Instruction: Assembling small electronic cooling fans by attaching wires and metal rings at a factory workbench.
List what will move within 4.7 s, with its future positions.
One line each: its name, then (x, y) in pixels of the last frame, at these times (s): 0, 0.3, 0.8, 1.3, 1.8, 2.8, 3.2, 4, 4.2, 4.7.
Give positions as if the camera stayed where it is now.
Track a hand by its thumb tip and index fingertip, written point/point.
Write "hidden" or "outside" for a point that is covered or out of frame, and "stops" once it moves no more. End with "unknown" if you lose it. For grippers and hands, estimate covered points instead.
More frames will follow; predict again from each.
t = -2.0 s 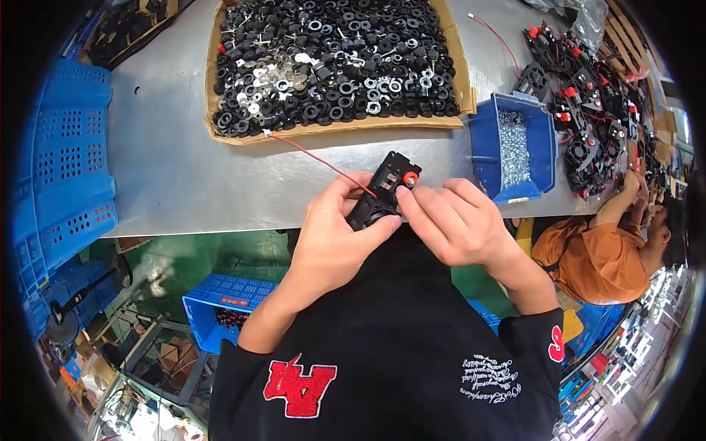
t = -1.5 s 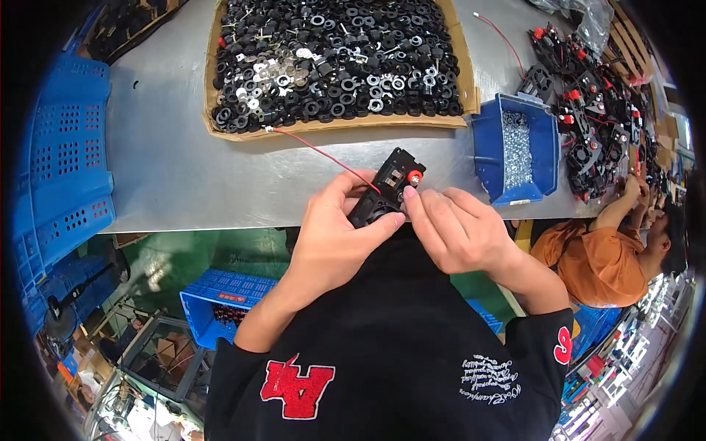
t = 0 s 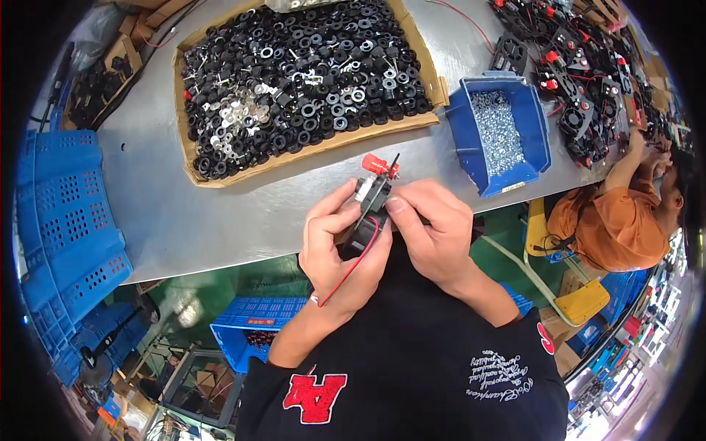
black cooling fan assembly with red knob and wire: (372, 206) (388, 207) (388, 189) (298, 196) (292, 217) (341, 199) (351, 188) (353, 180) (360, 184) (365, 178)
left hand: (389, 218)/(360, 209) (388, 217)/(358, 208) (378, 210)/(346, 197) (313, 216)/(292, 199) (338, 219)/(312, 199) (370, 213)/(333, 195) (373, 207)/(336, 191) (373, 201)/(340, 193) (375, 203)/(347, 196) (377, 201)/(341, 196)
right hand: (396, 202)/(396, 196) (400, 206)/(396, 191) (402, 196)/(400, 177) (403, 174)/(406, 164) (404, 189)/(407, 183) (377, 197)/(371, 183) (383, 187)/(376, 177) (384, 191)/(382, 174) (383, 185)/(379, 170) (383, 179)/(375, 179)

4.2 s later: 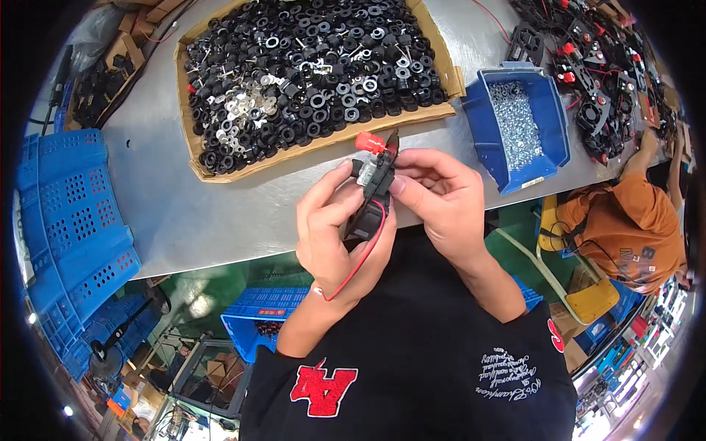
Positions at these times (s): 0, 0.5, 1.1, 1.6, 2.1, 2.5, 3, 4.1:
black cooling fan assembly with red knob and wire: (372, 190) (370, 185) (368, 184) (363, 180) (361, 180) (366, 182) (190, 193) (111, 206)
left hand: (389, 197)/(358, 192) (390, 196)/(352, 192) (387, 196)/(352, 192) (387, 193)/(345, 183) (383, 195)/(342, 181) (382, 197)/(341, 183) (212, 198)/(193, 198) (339, 219)/(318, 211)
right hand: (397, 180)/(392, 164) (396, 173)/(388, 173) (393, 176)/(391, 164) (391, 174)/(393, 169) (393, 166)/(393, 177) (395, 161)/(395, 166) (408, 196)/(411, 192) (626, 95)/(601, 86)

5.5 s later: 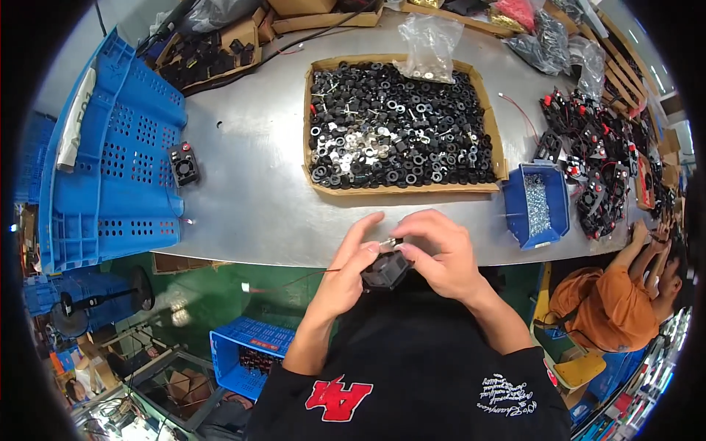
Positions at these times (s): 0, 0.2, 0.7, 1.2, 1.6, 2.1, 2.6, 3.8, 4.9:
black cooling fan assembly with red knob and wire: (386, 268) (379, 272) (368, 285) (353, 281) (352, 278) (352, 275) (340, 277) (378, 281) (447, 252)
left hand: (367, 239)/(391, 236) (368, 245)/(385, 234) (366, 253)/(372, 245) (343, 250)/(355, 239) (336, 245)/(352, 233) (338, 244)/(349, 231) (325, 247)/(336, 237) (370, 250)/(372, 234) (431, 216)/(439, 210)
right hand: (410, 245)/(403, 232) (396, 248)/(385, 234) (368, 180)/(366, 172) (374, 160)/(377, 155) (352, 172)/(353, 164) (346, 125)/(347, 120) (347, 120)/(347, 118) (401, 245)/(391, 216) (457, 214)/(451, 197)

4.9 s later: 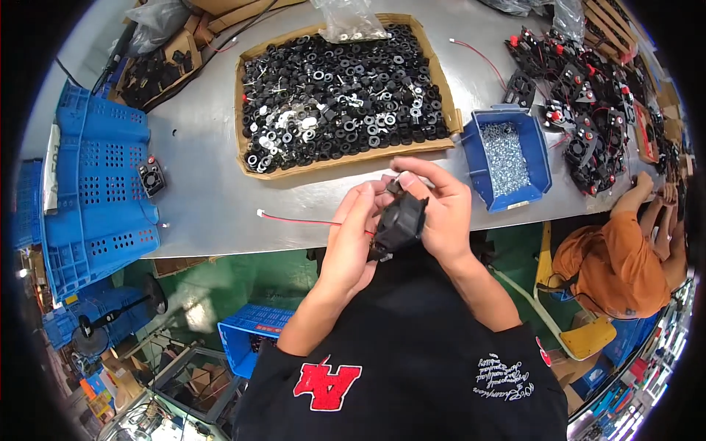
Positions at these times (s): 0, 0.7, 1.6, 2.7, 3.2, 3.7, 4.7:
black cooling fan assembly with red knob and wire: (397, 224) (377, 203) (353, 194) (394, 201) (398, 198) (390, 200) (340, 202)
left hand: (372, 186)/(385, 178) (353, 172)/(401, 175) (385, 197)/(379, 180) (398, 230)/(373, 169) (387, 214)/(384, 190) (383, 216)/(374, 188) (334, 225)/(328, 195)
right hand: (402, 180)/(396, 162) (440, 166)/(435, 150) (407, 210)/(407, 180) (420, 212)/(399, 202) (417, 211)/(398, 192) (407, 213)/(394, 197) (424, 202)/(426, 186)

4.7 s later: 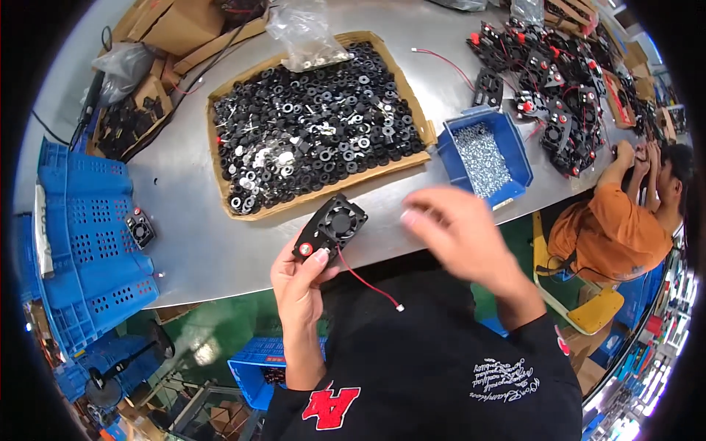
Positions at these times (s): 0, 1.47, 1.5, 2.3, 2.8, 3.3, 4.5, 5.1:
black cooling fan assembly with red knob and wire: (330, 229) (339, 238) (339, 239) (346, 250) (341, 238) (367, 233) (328, 240) (332, 240)
left hand: (327, 253)/(317, 224) (329, 255)/(321, 229) (330, 255)/(321, 230) (339, 256)/(334, 233) (328, 250)/(324, 233) (351, 246)/(349, 228) (317, 253)/(315, 235) (322, 251)/(318, 235)
right hand: (411, 219)/(411, 202) (329, 155)/(330, 143) (329, 154)/(331, 142) (344, 241)/(338, 230) (428, 208)/(426, 199) (492, 151)/(495, 143) (287, 143)/(294, 136) (296, 124)/(302, 124)

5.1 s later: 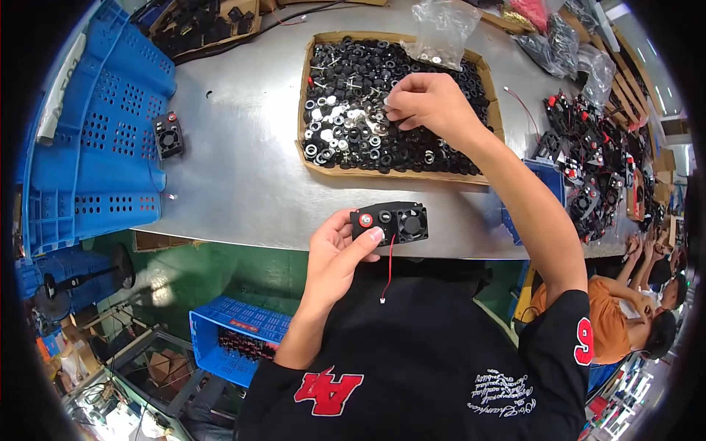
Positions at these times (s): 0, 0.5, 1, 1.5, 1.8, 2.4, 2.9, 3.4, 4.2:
black cooling fan assembly with red knob and wire: (389, 223) (393, 225) (401, 233) (400, 236) (414, 226) (427, 233) (442, 238) (447, 247) (437, 228)
left hand: (379, 230)/(374, 214) (384, 230)/(381, 213) (391, 236)/(386, 218) (388, 239)/(386, 219) (402, 232)/(397, 212) (416, 239)/(410, 218) (433, 247)/(427, 225) (440, 253)/(433, 231) (437, 237)/(425, 219)
right hand: (394, 101)/(395, 104) (411, 207)/(401, 199) (412, 222)/(404, 215) (531, 181)/(530, 176) (530, 210)/(532, 205) (543, 197)/(544, 201) (510, 233)/(507, 223) (468, 245)/(463, 236) (460, 240)/(453, 223)

